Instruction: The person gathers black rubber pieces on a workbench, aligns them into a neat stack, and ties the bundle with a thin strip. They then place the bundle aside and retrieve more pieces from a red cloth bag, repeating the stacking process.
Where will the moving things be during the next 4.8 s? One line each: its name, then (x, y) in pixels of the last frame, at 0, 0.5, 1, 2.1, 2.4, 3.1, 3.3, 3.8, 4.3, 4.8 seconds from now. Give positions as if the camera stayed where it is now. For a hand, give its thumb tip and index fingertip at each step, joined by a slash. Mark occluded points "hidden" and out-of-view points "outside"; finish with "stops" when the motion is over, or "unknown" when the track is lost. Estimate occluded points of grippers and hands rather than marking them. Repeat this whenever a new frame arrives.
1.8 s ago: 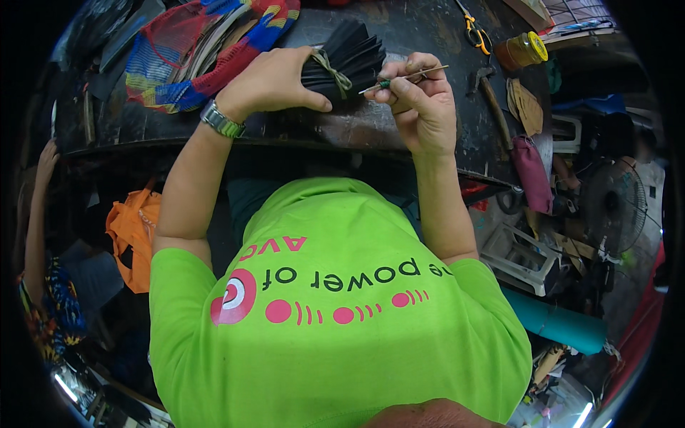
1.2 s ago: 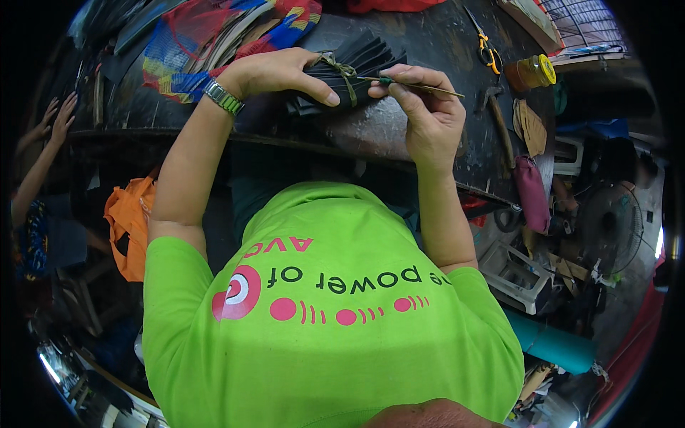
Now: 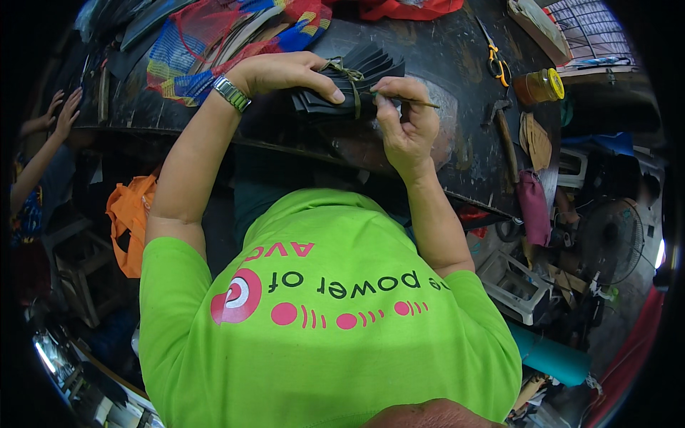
left hand: (343, 97)/(335, 96) (337, 96)/(330, 94) (340, 92)/(331, 92) (330, 94)/(333, 92) stops
right hand: (378, 97)/(381, 88) (379, 92)/(385, 82) (380, 94)/(385, 84) (380, 90)/(388, 80) (384, 89)/(391, 79) (382, 90)/(389, 81) (382, 90)/(388, 80) (389, 88)/(396, 78) stops

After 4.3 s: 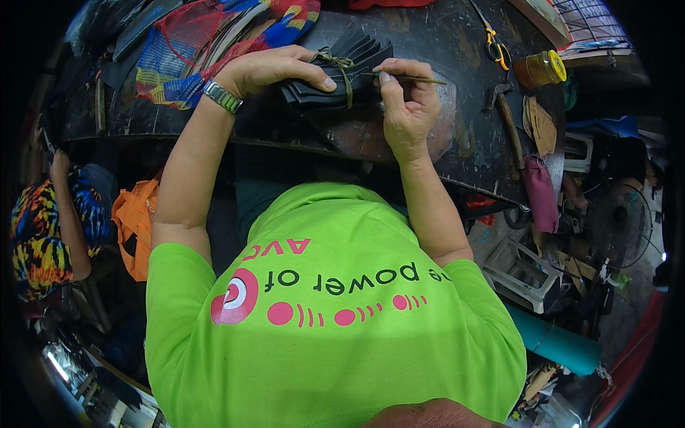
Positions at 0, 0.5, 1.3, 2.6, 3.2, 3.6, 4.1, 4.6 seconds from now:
tied bundle of black rubber pieces: (337, 74) (336, 74) (335, 76) (339, 73) (342, 74) (351, 81) (361, 100) (364, 76)
thin metal tool with green band: (405, 77) (404, 75) (401, 76) (533, 97) (565, 163) (556, 141) hidden hidden
left hand: (325, 88)/(328, 84) (321, 87)/(325, 83) (325, 82)/(326, 83) (319, 77)/(325, 79) (319, 84)/(338, 72) (339, 102)/(352, 89) (358, 129)/(361, 104) (343, 116)/(345, 41)
right hand: (380, 77)/(385, 66) (381, 74)/(388, 64) (378, 74)/(385, 65) (540, 96)/(534, 85) (569, 156)/(572, 153) (552, 138)/(554, 135) (538, 137)/(535, 106) (527, 132)/(523, 115)

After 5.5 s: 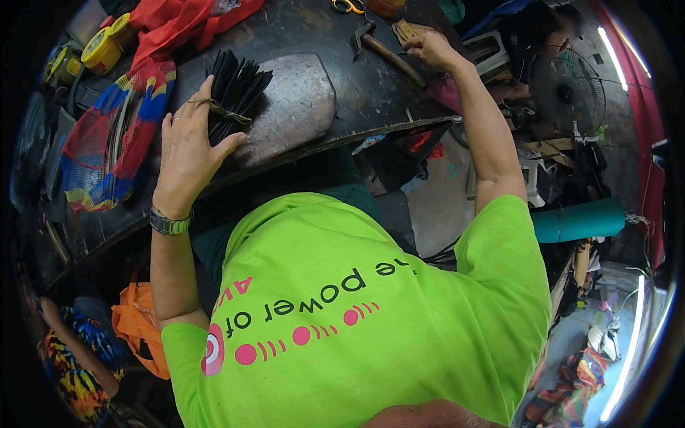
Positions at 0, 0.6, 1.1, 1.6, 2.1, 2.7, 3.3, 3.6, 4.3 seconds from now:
left hand: (234, 135)/(208, 76) (235, 135)/(206, 78) (234, 132)/(206, 78) (233, 132)/(205, 78) (237, 134)/(205, 76) (248, 137)/(214, 73) (247, 132)/(203, 107) (254, 139)/(205, 119) (251, 151)/(214, 133)
right hand: (408, 53)/(401, 47) (407, 58)/(399, 51) (419, 66)/(411, 62) (419, 72)/(416, 68) (439, 90)/(430, 73) (255, 80)/(258, 31) (262, 53)/(255, 43) (260, 57)/(247, 52) (249, 73)/(237, 65)

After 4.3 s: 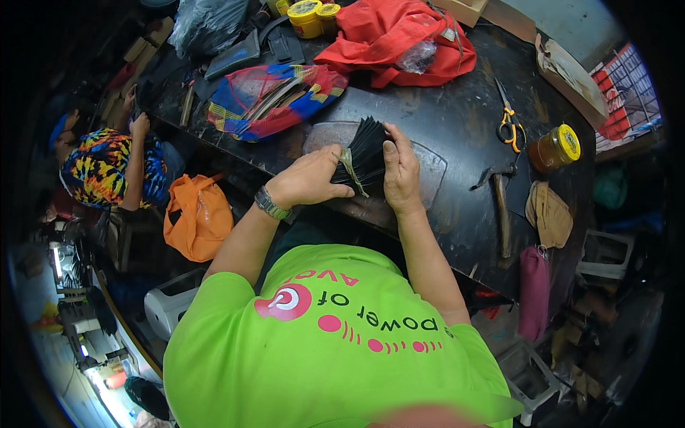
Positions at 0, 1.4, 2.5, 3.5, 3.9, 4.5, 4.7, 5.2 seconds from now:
tied bundle of black rubber pieces: (362, 158) (248, 262) outside outside outside outside outside outside
left hand: (348, 194)/(337, 158) (285, 273)/(268, 246) outside outside outside outside outside (225, 401)/(215, 403)
right hand: (385, 141)/(387, 125) (330, 191)/(321, 184) (281, 145)/(277, 140) (284, 149)/(286, 144) (284, 148)/(285, 144) (286, 145)/(288, 141) stops

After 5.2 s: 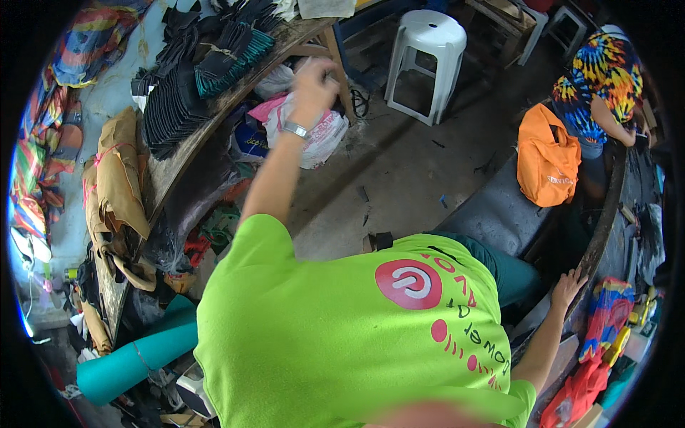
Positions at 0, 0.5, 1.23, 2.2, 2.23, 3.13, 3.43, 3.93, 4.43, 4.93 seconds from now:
left hand: (332, 84)/(332, 67) (486, 288)/(503, 274) (486, 294)/(498, 293) (565, 316)/(567, 317) (567, 320)/(570, 321) (544, 353)/(558, 357) (545, 351)/(558, 356) (550, 347)/(561, 350) (548, 350)/(558, 353) (546, 351)/(556, 353)
right hand: (564, 278)/(563, 279) (530, 281)/(537, 271) (466, 298)/(464, 296) (522, 357)/(534, 359) (522, 357)/(535, 359) (520, 368)/(530, 378) (523, 367)/(532, 377) (526, 361)/(535, 372) (522, 367)/(533, 376) (552, 383)/(558, 385)

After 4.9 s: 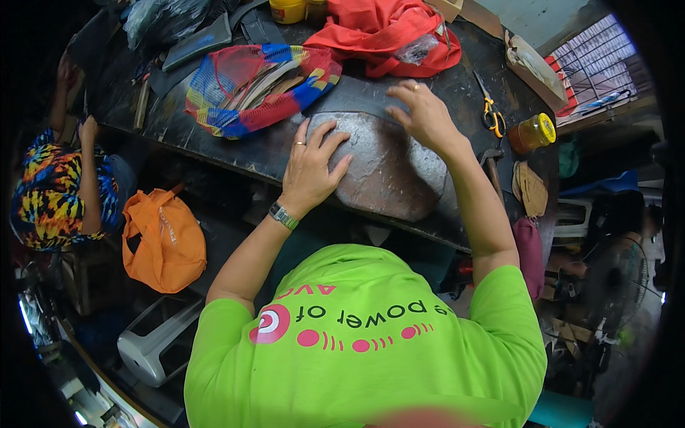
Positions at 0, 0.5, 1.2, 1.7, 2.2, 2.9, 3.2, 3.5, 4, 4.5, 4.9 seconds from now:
red cloth bag: (385, 36) (385, 32) (409, 66) (389, 56) (381, 60) (393, 63) (395, 64) (398, 65) (402, 64) (396, 61) (394, 64)
clear plastic bag of black pieces: (418, 49) (418, 49) (446, 89) (421, 76) (397, 65) stops
left hand: (348, 159)/(346, 136) (364, 117)/(365, 99) (401, 66)/(400, 65) (317, 16)/outside (316, 27)/(312, 5) (338, 29)/(334, 8) (339, 30)/(335, 9) (347, 32)/(343, 18) (351, 42)/(351, 35) (347, 41)/(345, 37) (327, 33)/(335, 35)
right hand: (389, 109)/(389, 92) (393, 77)/(393, 66) (428, 128)/(425, 112) (420, 103)/(418, 89) (376, 59)/(366, 36) (411, 29)/(423, 19) (409, 37)/(418, 28) (416, 36)/(426, 30) (421, 37)/(431, 38) (399, 28)/(402, 27) (382, 52)/(394, 44)

